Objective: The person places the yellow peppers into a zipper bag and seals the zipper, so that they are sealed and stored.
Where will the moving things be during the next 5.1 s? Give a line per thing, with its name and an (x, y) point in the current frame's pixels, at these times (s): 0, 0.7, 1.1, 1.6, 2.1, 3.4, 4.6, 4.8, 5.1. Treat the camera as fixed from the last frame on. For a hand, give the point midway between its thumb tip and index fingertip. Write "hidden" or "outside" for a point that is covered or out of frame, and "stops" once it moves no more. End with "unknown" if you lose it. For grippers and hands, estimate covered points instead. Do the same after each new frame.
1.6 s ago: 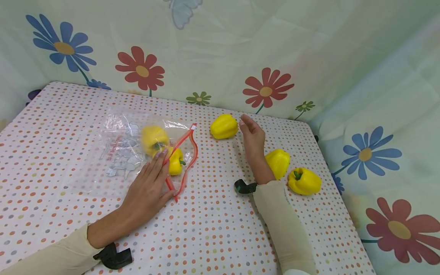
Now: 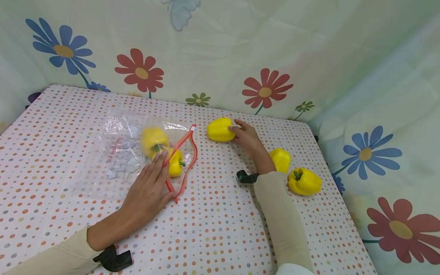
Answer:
yellow bell pepper: (221, 130) (216, 133) (214, 138) (205, 146) (198, 152) (189, 147) (186, 149) (186, 148) (183, 147)
yellow bell pepper: (173, 163) (173, 163) (173, 163) (173, 163) (173, 163) (161, 157) (157, 157) stops
right hand: (242, 123) (237, 127) (235, 133) (227, 141) (220, 147) (209, 144) (224, 142) (219, 145) (214, 145)

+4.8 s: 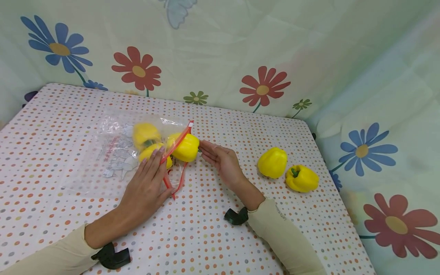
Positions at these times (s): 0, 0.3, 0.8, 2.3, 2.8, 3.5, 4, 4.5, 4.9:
yellow bell pepper: (184, 147) (181, 145) (173, 141) (175, 144) stops
right hand: (216, 143) (212, 143) (205, 140) (210, 139) (225, 134) (275, 134) (293, 144) (287, 151) (285, 152)

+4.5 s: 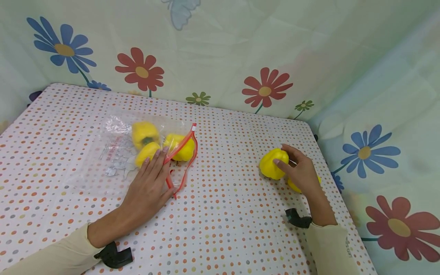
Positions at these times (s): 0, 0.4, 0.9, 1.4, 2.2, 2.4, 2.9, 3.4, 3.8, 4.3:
yellow bell pepper: (274, 163) (269, 159) (257, 157) (234, 157) (209, 157) (206, 156) (200, 155) (193, 155) (187, 154) (179, 156)
yellow bell pepper: (149, 155) (149, 155) (149, 155) (149, 155) (149, 155) (149, 155) (149, 155) (149, 155) (144, 157) (139, 157)
yellow bell pepper: (146, 135) (146, 135) (146, 135) (146, 135) (146, 135) (146, 135) (146, 135) (140, 134) (134, 133) (129, 130)
right hand: (289, 152) (287, 153) (276, 151) (253, 151) (229, 152) (226, 151) (219, 151) (212, 152) (206, 150) (196, 151)

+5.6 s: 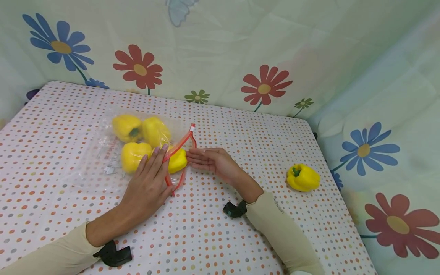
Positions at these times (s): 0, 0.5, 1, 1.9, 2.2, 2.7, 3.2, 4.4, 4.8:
yellow bell pepper: (175, 160) (168, 161) (161, 159) (158, 159) stops
yellow bell pepper: (136, 157) (131, 156) (126, 155) stops
right hand: (204, 151) (198, 155) (194, 154) (206, 152) (219, 152) (238, 152) (272, 152) (341, 169) (330, 175)

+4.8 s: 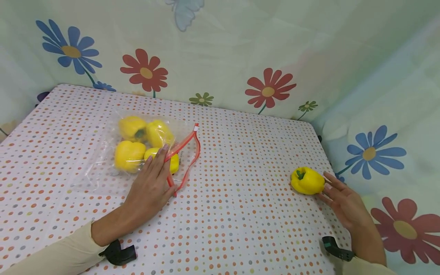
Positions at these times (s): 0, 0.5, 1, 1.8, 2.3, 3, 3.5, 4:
yellow bell pepper: (307, 181) (306, 181) (306, 180) (288, 167) (266, 162) (235, 159) (218, 157) (206, 154)
right hand: (334, 178) (328, 178) (326, 178) (308, 165) (285, 159) (253, 154) (237, 152) (224, 149)

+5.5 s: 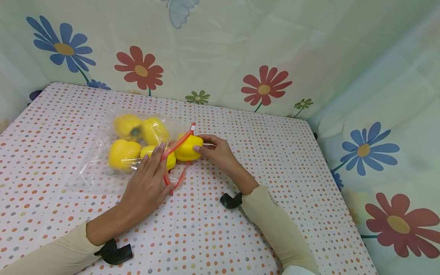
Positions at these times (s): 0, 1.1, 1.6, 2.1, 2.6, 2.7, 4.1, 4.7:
yellow bell pepper: (188, 147) (187, 150) (185, 151) (179, 152) (175, 158) (174, 158) (172, 161) (172, 161)
yellow bell pepper: (125, 154) (125, 154) (122, 154) (114, 154) (110, 153) (110, 153) (106, 151) (106, 151)
right hand: (205, 142) (218, 146) (216, 148) (210, 147) (203, 149) (203, 150) (204, 150) (216, 139)

